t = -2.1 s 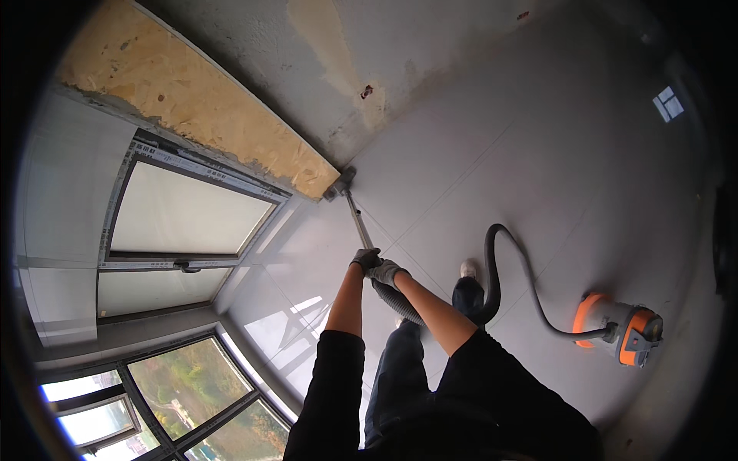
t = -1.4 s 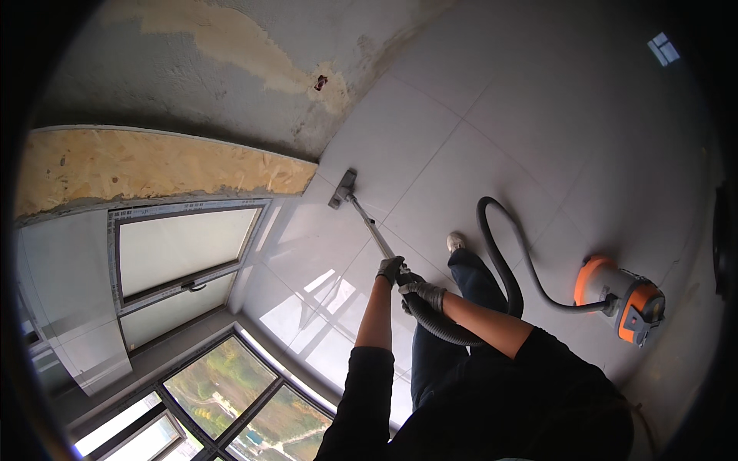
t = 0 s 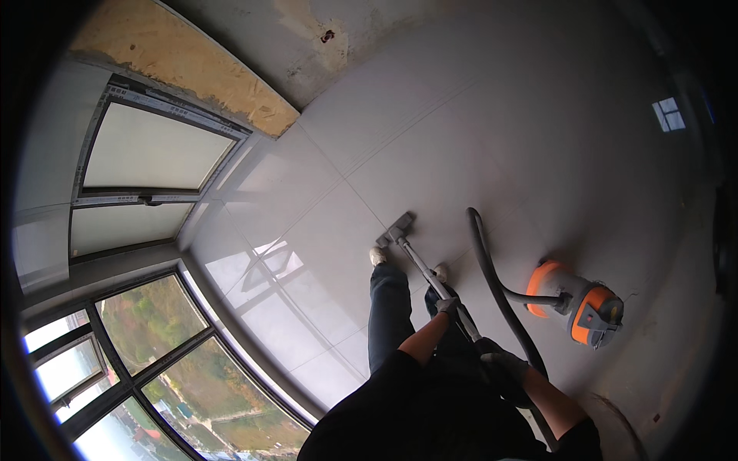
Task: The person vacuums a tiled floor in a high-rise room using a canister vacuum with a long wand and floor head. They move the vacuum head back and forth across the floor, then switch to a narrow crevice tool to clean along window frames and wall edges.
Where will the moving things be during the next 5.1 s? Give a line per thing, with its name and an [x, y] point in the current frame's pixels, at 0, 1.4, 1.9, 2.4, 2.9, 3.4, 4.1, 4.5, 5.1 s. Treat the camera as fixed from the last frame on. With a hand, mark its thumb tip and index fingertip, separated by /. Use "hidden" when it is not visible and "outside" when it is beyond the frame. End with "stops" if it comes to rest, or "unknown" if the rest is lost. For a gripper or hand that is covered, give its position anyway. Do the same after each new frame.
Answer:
vacuum wand with floor head and hose: [431, 277] [356, 216] [383, 236] [240, 233] [300, 246] [389, 221] [236, 271] [296, 225] [407, 189]
left hand: [457, 298]/[453, 301] [401, 250]/[391, 254] [436, 247]/[435, 253] [273, 228]/[275, 232] [354, 245]/[346, 255] [446, 205]/[442, 217] [266, 250]/[268, 263] [342, 198]/[337, 211] [442, 171]/[446, 180]
right hand: [485, 357]/[480, 357] [401, 286]/[403, 293] [475, 294]/[475, 263] [276, 240]/[265, 227] [363, 262]/[349, 240] [491, 227]/[473, 202] [265, 267]/[258, 252] [359, 208]/[347, 190] [524, 201]/[512, 172]

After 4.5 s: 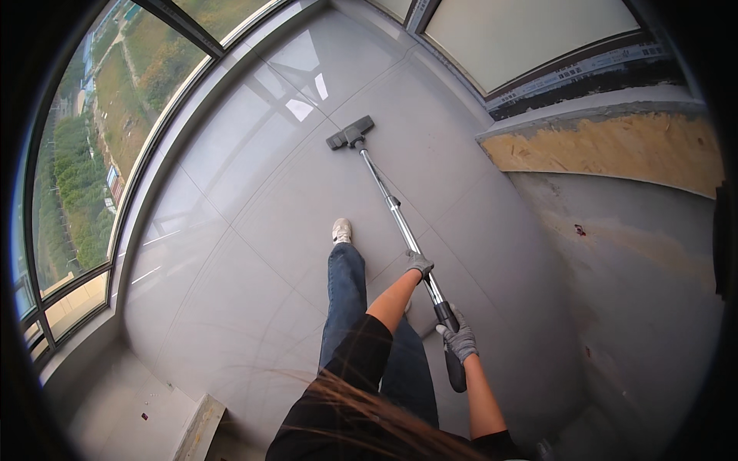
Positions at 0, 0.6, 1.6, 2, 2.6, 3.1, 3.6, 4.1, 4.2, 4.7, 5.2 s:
vacuum wand with floor head and hose: [397, 211] [437, 326] [283, 150] [364, 232] [292, 178] [249, 149] [331, 231] [448, 321] [459, 327] [475, 195] [472, 299]
left hand: [428, 264]/[410, 251] [453, 354]/[444, 353] [316, 193]/[307, 195] [399, 263]/[399, 267] [336, 202]/[330, 206] [290, 186]/[280, 186] [373, 263]/[359, 262] [458, 337]/[450, 333] [467, 341]/[452, 337] [474, 243]/[462, 236] [476, 333]/[463, 326]
right hand: [438, 330]/[452, 306] [447, 443]/[463, 426] [315, 238]/[327, 211] [429, 349]/[439, 321] [368, 294]/[377, 255] [285, 224]/[298, 197] [407, 351]/[415, 319] [500, 417]/[509, 394] [502, 425]/[511, 403] [485, 290]/[495, 271] [485, 403]/[494, 384]

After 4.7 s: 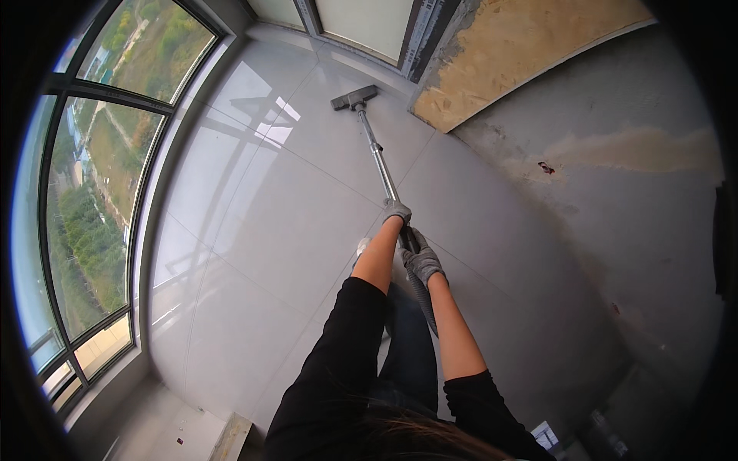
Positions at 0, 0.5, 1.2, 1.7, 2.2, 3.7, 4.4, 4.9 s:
vacuum wand with floor head and hose: [379, 161] [424, 272] [319, 285] [236, 266] [306, 303] [204, 275] [317, 350] [388, 389]
left hand: [406, 211]/[393, 208] [445, 309]/[430, 304] [354, 291]/[348, 294] [280, 286]/[278, 282] [350, 320]/[350, 317] [247, 297]/[247, 295] [352, 364]/[353, 362] [421, 397]/[408, 393]
right hand: [403, 257]/[418, 233] [456, 388]/[468, 365] [396, 371]/[397, 342] [275, 320]/[279, 295] [369, 378]/[369, 353] [231, 332]/[237, 312] [373, 429]/[379, 406] outside/[441, 449]

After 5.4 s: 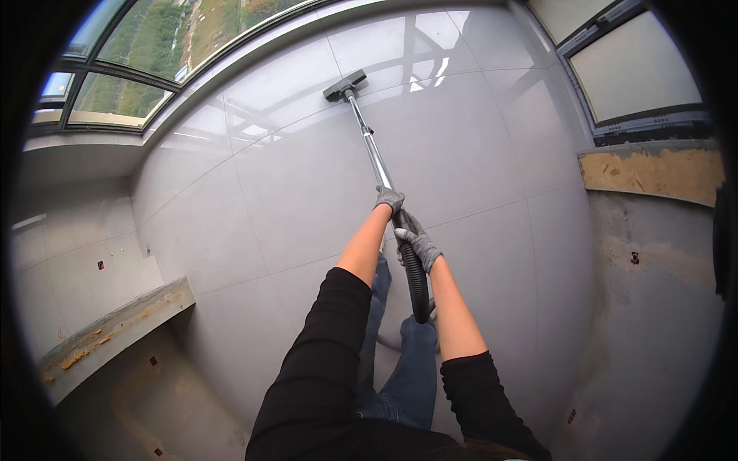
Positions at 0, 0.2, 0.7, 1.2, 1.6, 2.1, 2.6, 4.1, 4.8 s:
vacuum wand with floor head and hose: [371, 145] [358, 144] [398, 258] [439, 342] [391, 278] [435, 355] [261, 217] [431, 319] [384, 237]
left hand: [399, 197]/[378, 191] [373, 207]/[372, 202] [416, 308]/[413, 299] [458, 376]/[442, 369] [415, 314]/[404, 301] [459, 389]/[450, 384] [307, 234]/[294, 238] [454, 352]/[436, 345] [406, 266]/[388, 259]
right hand: [396, 237]/[407, 218] [370, 229]/[385, 212] [427, 382]/[441, 357] [462, 446]/[475, 426] [423, 390]/[436, 366] outside/[469, 444] [297, 278]/[308, 255] [467, 436]/[478, 416] [416, 317]/[425, 303]

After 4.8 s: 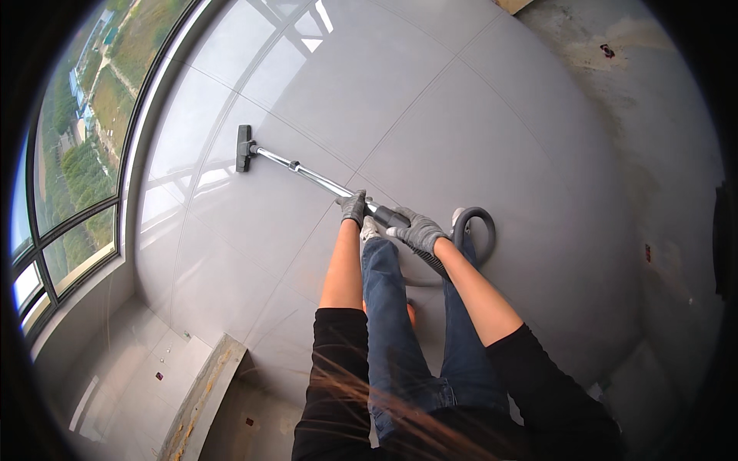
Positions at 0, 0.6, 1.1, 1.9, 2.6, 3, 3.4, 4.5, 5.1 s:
vacuum wand with floor head and hose: [314, 176] [457, 249] [397, 263] [369, 204] [489, 23] [476, 43] [386, 204] [504, 92] [392, 241]
left hand: [363, 188]/[344, 194] [480, 286]/[466, 279] [401, 302]/[388, 287] [346, 249]/[341, 228] [271, 196]/[275, 167] [274, 200]/[273, 172] [275, 235]/[274, 206] [262, 188]/[264, 168] [287, 220]/[286, 197]
right hand: [389, 232]/[396, 211] [522, 369]/[526, 354] [390, 406]/[416, 382] [293, 322]/[325, 310] [447, 50]/[467, 60] [421, 99]/[446, 102] [316, 315]/[346, 305] [449, 144]/[473, 146] [320, 354]/[345, 346]

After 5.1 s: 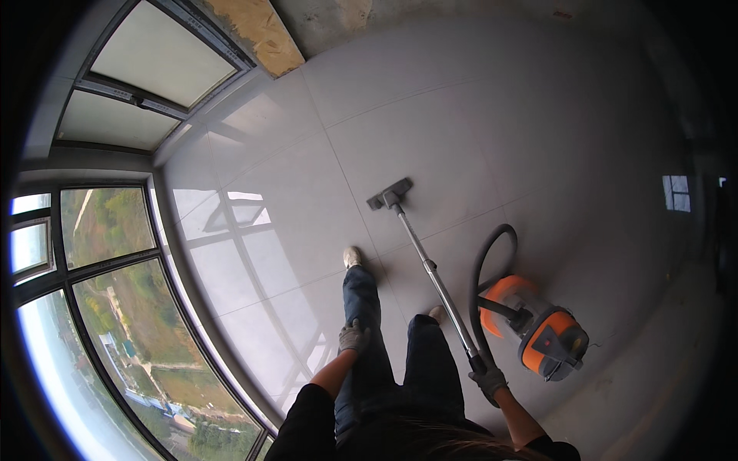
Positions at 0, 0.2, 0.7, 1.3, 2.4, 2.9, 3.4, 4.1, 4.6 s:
vacuum wand with floor head and hose: [430, 269] [426, 261] [313, 106] [380, 194] [368, 204] [355, 222] [206, 148] [102, 43] [115, 18]
left hand: [368, 330]/[354, 319] [368, 325]/[353, 317] [348, 316]/[336, 310] [413, 231]/[432, 238] [409, 227]/[407, 237] [409, 226]/[407, 237] [260, 146]/[264, 153] [124, 49]/[126, 52] [130, 26]/[128, 31]
right hand: [470, 373]/[481, 352] [468, 363]/[477, 338] [344, 157]/[352, 145] [447, 274]/[442, 285] [406, 284]/[411, 285] [376, 286]/[380, 286] [336, 314]/[334, 323] [160, 189]/[168, 169] [172, 145]/[180, 141]

